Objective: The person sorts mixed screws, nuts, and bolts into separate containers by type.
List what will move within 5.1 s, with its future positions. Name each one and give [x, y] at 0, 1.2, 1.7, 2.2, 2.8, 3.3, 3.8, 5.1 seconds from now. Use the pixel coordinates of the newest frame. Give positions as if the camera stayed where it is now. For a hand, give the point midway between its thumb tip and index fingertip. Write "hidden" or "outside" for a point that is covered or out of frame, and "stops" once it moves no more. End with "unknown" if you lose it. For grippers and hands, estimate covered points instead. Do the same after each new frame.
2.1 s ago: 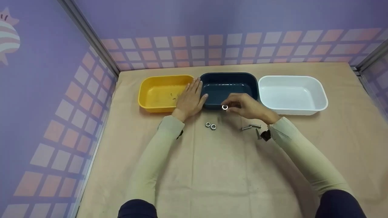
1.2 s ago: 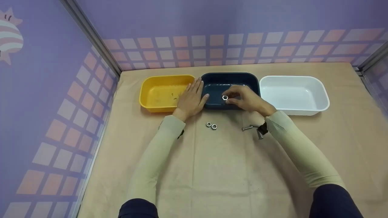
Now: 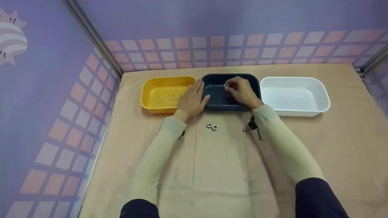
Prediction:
silver hex nut: [226, 85] [223, 99] stops
right hand: [224, 84] [226, 82] [226, 83] [224, 88] [223, 98] [219, 107] [215, 115] [211, 127]

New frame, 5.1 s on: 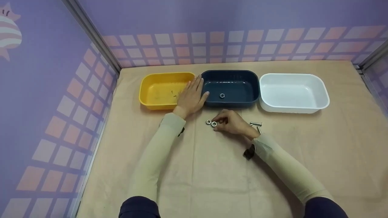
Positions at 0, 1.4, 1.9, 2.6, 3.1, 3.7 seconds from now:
silver hex nut: [214, 124] [214, 120] [216, 114] [219, 100] [221, 93] [224, 86]
right hand: [211, 123] [211, 120] [213, 113] [216, 99] [218, 92] [221, 85]

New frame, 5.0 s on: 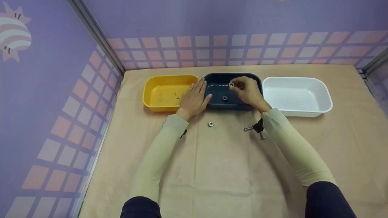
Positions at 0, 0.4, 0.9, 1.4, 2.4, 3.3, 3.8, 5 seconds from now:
right hand: [228, 83] [229, 83] [230, 83] [230, 83] [226, 85] [218, 98] [215, 105] [209, 117]

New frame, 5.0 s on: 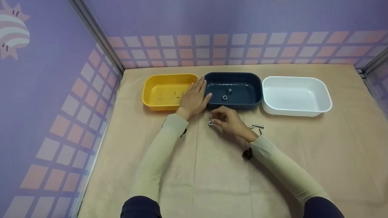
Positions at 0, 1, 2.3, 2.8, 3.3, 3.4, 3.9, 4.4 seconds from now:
silver hex nut: [210, 124] [211, 124] [211, 120] [212, 115] [215, 107] [217, 105] [222, 97] [229, 90]
right hand: [209, 116] [208, 122] [208, 119] [210, 113] [213, 105] [214, 104] [220, 96] [226, 89]

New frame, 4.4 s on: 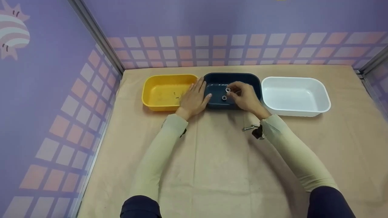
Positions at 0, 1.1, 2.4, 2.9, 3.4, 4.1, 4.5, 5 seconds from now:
silver hex nut: [228, 90] [238, 85] [229, 96] stops
right hand: [225, 89] [236, 84] [239, 83] [246, 82] [259, 81] [281, 83] [295, 87] [309, 93]

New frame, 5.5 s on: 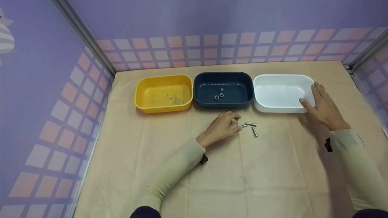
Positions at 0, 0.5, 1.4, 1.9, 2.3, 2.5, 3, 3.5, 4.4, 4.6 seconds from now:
silver bolt: [242, 126] [242, 126] [242, 126] [243, 125] [245, 122] [249, 120] [259, 108] [263, 101] [278, 85] [277, 84]
left hand: [238, 121] [239, 125] [238, 125] [239, 124] [242, 121] [245, 119] [255, 109] [258, 100] [273, 83] [273, 82]

